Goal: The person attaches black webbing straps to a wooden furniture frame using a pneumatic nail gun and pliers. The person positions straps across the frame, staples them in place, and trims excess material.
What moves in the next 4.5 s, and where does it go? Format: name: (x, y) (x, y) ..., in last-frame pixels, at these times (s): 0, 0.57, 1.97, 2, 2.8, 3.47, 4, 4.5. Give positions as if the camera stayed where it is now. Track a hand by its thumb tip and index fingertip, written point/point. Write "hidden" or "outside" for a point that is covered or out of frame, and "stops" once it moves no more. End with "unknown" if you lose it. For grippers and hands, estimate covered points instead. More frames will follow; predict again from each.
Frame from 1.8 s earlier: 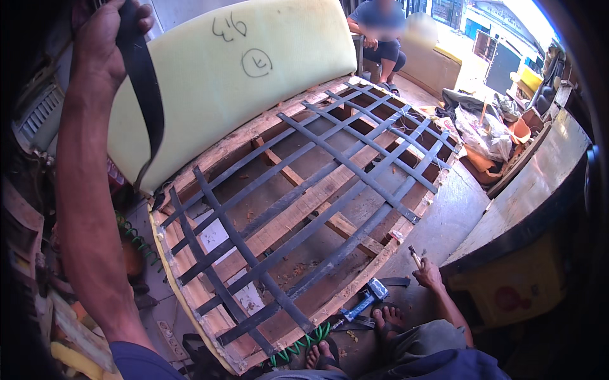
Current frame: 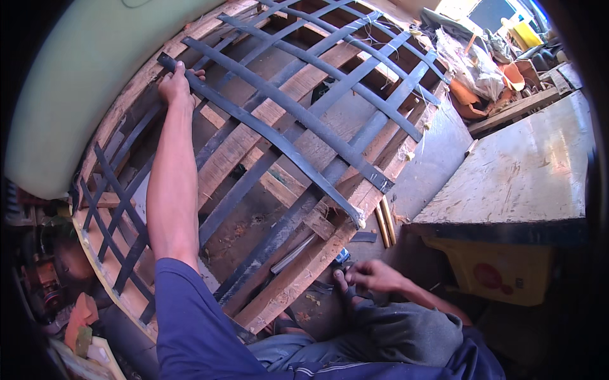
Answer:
black webbing strap: (271, 136) (262, 112) (274, 114) (275, 117) (272, 115) (276, 117) (265, 114) (277, 115)
blue pneumatic staple gun: (341, 257) (347, 242) (176, 32) (179, 37) (171, 39) (177, 39) (174, 34) (171, 37)
left hand: (180, 62)/(184, 69) (182, 58)/(189, 64) (188, 57)/(196, 61) (188, 57)/(196, 62) (181, 59)/(190, 64) (186, 59)/(197, 65) stops
right hand: (349, 273)/(348, 276) (325, 255)/(338, 267) (166, 32)/(183, 30) (169, 35)/(186, 33) (163, 42)/(181, 37) (175, 42)/(192, 37) (168, 38)/(183, 35) (169, 40)/(186, 36)

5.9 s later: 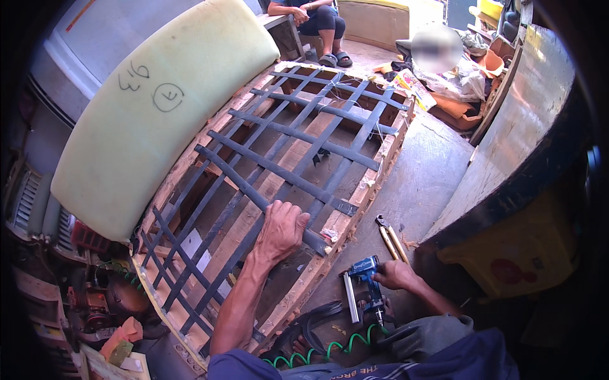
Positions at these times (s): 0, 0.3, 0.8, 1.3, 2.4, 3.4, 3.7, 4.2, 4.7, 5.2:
black webbing strap: (255, 197) (256, 193) (258, 192) (261, 197) (260, 195) (271, 203) (270, 208) (274, 201) (281, 199) (282, 196)
wooden-handled pliers: (390, 239) (390, 239) (390, 239) (391, 237) (363, 261) (368, 267) (362, 265) (366, 261) (364, 260) (372, 258)
green coiled air hose: (328, 350) (299, 344) stops
left hand: (310, 216)/(298, 220) (300, 202)/(296, 204) (297, 200)/(293, 216) (317, 207)/(309, 223) (322, 208)/(314, 223) (336, 253)/(334, 243) (371, 273)/(353, 266) (381, 254)/(367, 249) (379, 253)/(371, 264) (386, 253)/(377, 264)
right hand: (370, 275)/(378, 272) (331, 252)/(335, 246) (346, 233)/(352, 221) (394, 261)/(403, 238) (377, 285)/(371, 257) (366, 274)/(367, 267) (360, 271)/(362, 264) (361, 271)/(361, 260) (358, 298)/(365, 300) (370, 281)/(370, 284)

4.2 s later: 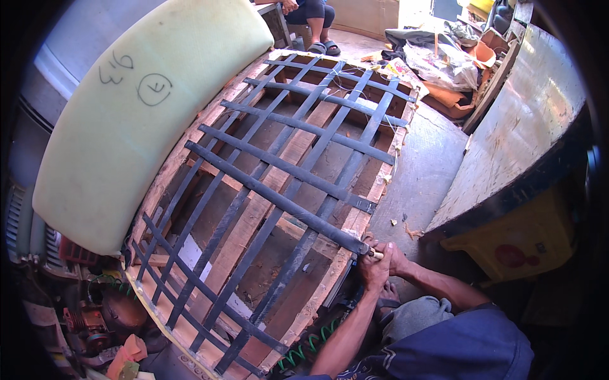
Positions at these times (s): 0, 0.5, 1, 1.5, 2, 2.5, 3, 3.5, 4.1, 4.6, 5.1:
black webbing strap: (274, 198) (281, 196) (282, 193) (281, 194) (287, 196) (291, 189) (288, 187) (287, 187) (286, 186) (268, 191) (269, 188)
blue pneumatic staple gun: (371, 279) (371, 279) (371, 279) (414, 260) (403, 242) (364, 248) (373, 252) (383, 243) (410, 227) (393, 241) (403, 267)
wooden-handled pliers: (375, 254) (374, 254) (381, 251) (384, 256) (379, 254) (384, 252) (383, 249) (383, 248) (389, 251) (385, 270) (379, 257)
green coiled air hose: (309, 344) (309, 344) (309, 344) (308, 354) (389, 294) (378, 299) (377, 304) (377, 311) (382, 313) hidden hidden
left hand: (390, 246)/(375, 242) (388, 245)/(381, 256) (395, 245)/(386, 256) (400, 254)/(391, 255) (391, 244)/(387, 240) (400, 245)/(394, 236) (396, 242)/(392, 233) (395, 242)/(390, 242) (396, 248)/(388, 237) (402, 262)/(400, 267) (402, 251)/(401, 258)
right hand: (369, 265)/(368, 253) (367, 291)/(372, 292) (376, 273)/(376, 276) (413, 266)/(412, 263) (420, 256)/(415, 244) (395, 260)/(402, 256) (397, 263)/(401, 257) (401, 255)/(396, 240) (426, 236)/(424, 242) (393, 248)/(391, 253) (584, 214)/(583, 207)

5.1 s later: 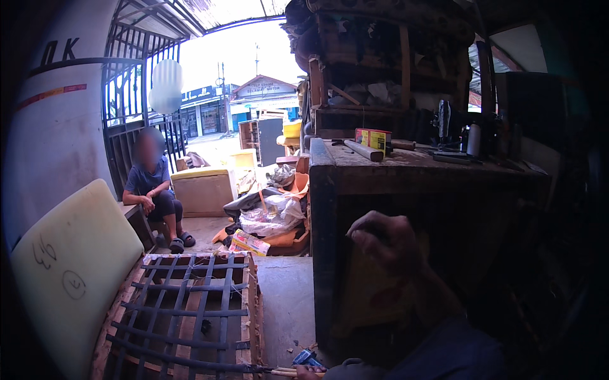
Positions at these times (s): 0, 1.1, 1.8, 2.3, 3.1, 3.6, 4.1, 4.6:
wooden-handled pliers: (285, 372) (297, 374) outside outside outside (289, 372) (253, 377) outside
long knife with wooden handle: hidden hidden (211, 364) (212, 367) (216, 364) (229, 351) (283, 305) (235, 336)
left hand: (302, 360)/(305, 364) (300, 363)/(301, 373) (300, 371)/(298, 370) (299, 371)/(299, 379) (305, 375)/(302, 376) (309, 368)/(308, 366) (268, 372)/(264, 367) outside/(234, 379)
right hand: (361, 239)/(360, 237) (396, 154)/(393, 138) (268, 370)/(268, 365) (271, 367)/(266, 362) (273, 370)/(269, 364) (288, 364)/(289, 365) (303, 337)/(306, 327) (281, 377)/(282, 360)

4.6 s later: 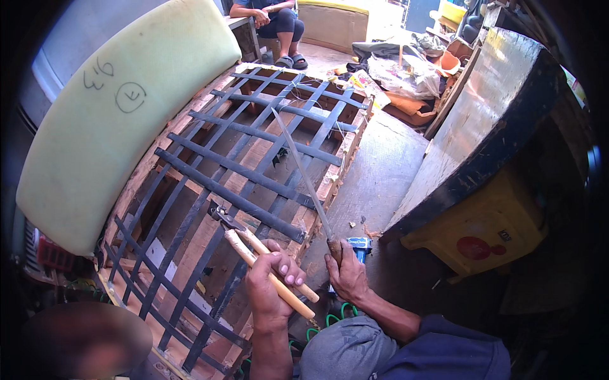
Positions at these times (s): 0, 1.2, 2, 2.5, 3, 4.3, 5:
wooden-handled pliers: (259, 261) (245, 263) (244, 266) (245, 263) (284, 246) (379, 201) (367, 221)
long knife with wooden handle: (309, 185) (335, 192) (331, 193) (328, 194) (369, 190) stops
left hand: (274, 254)/(276, 246) (253, 255)/(255, 251) (250, 258)/(253, 252) (251, 256)/(254, 249) (306, 248)/(299, 228) (211, 286)/(204, 276) (231, 305)/(224, 301)
right hand: (326, 258)/(340, 238) (330, 263)/(344, 252) (332, 262)/(346, 249) (331, 267)/(342, 254) (352, 227)/(365, 199) (369, 216)/(370, 216) (368, 187)/(373, 199)

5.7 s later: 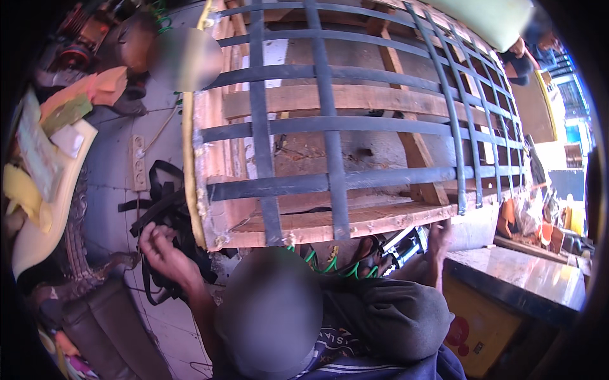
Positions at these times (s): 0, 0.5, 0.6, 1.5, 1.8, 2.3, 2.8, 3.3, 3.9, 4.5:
black webbing strap: hidden (406, 256) (447, 276) (382, 120) (356, 113) (362, 124) (391, 134) (424, 105) (436, 92) (441, 94)
blue pneumatic staple gun: (404, 247) (404, 247) (404, 247) (404, 247) (393, 235) (420, 254) (560, 93) outside stops
green coiled air hose: (328, 264) (328, 264) (328, 264) (328, 264) (339, 233) (372, 256) (525, 193) (433, 136) stops
left hand: (154, 230)/(152, 221) (220, 287)/(216, 241) (279, 307)/(282, 265) (397, 5)/(390, 12) (377, 12)/(372, 20) (386, 15)/(380, 24) (389, 18)/(384, 26) (392, 22)/(388, 28) (392, 15)/(388, 23) (390, 19)/(386, 19)
right hand: (429, 221)/(434, 216) (423, 272)/(418, 253) (512, 284)/(517, 252) (389, 244)/(382, 252) (385, 235)/(376, 246) (420, 254)/(417, 252) (563, 107)/(559, 109) outside/(411, 6) stops

